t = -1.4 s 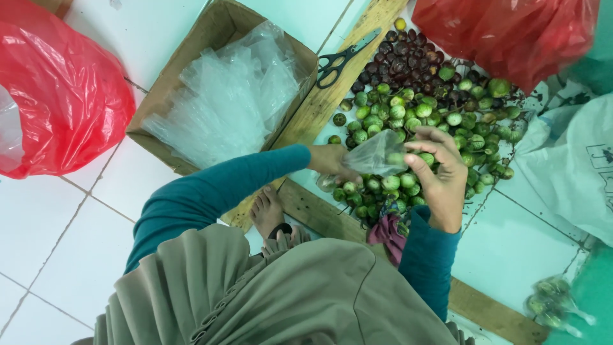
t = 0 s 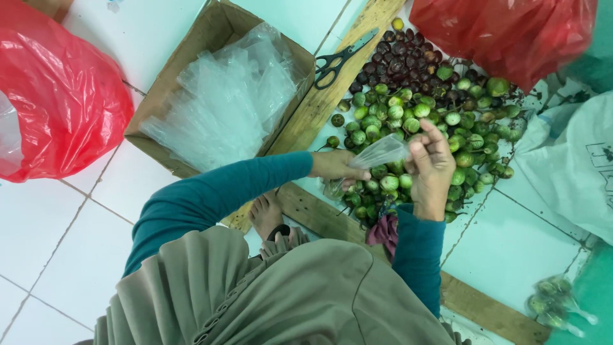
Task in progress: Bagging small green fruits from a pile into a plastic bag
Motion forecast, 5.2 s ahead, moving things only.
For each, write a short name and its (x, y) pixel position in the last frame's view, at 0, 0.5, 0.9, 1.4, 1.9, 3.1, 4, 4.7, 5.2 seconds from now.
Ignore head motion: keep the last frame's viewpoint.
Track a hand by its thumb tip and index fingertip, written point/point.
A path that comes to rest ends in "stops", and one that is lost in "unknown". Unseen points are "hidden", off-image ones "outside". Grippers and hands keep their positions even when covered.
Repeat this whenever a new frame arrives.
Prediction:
small clear plastic bag of green fruits: (366, 162) (362, 163) (355, 157) (352, 156) (329, 163) (341, 167) (348, 157) (351, 164) (350, 166)
left hand: (370, 180)/(352, 182) (369, 182)/(351, 187) (362, 169)/(353, 178) (353, 154)/(352, 166) (345, 167)/(335, 173) (367, 169)/(368, 157) (365, 157)/(354, 144) (358, 149)/(351, 152) (354, 150)/(353, 149)
right hand: (415, 140)/(424, 123) (397, 138)/(401, 135) (354, 154)/(359, 138) (415, 140)/(417, 135) (369, 160)/(365, 154) (369, 150)/(364, 157) (362, 153)/(359, 147) (357, 157)/(378, 133) (360, 153)/(377, 131)

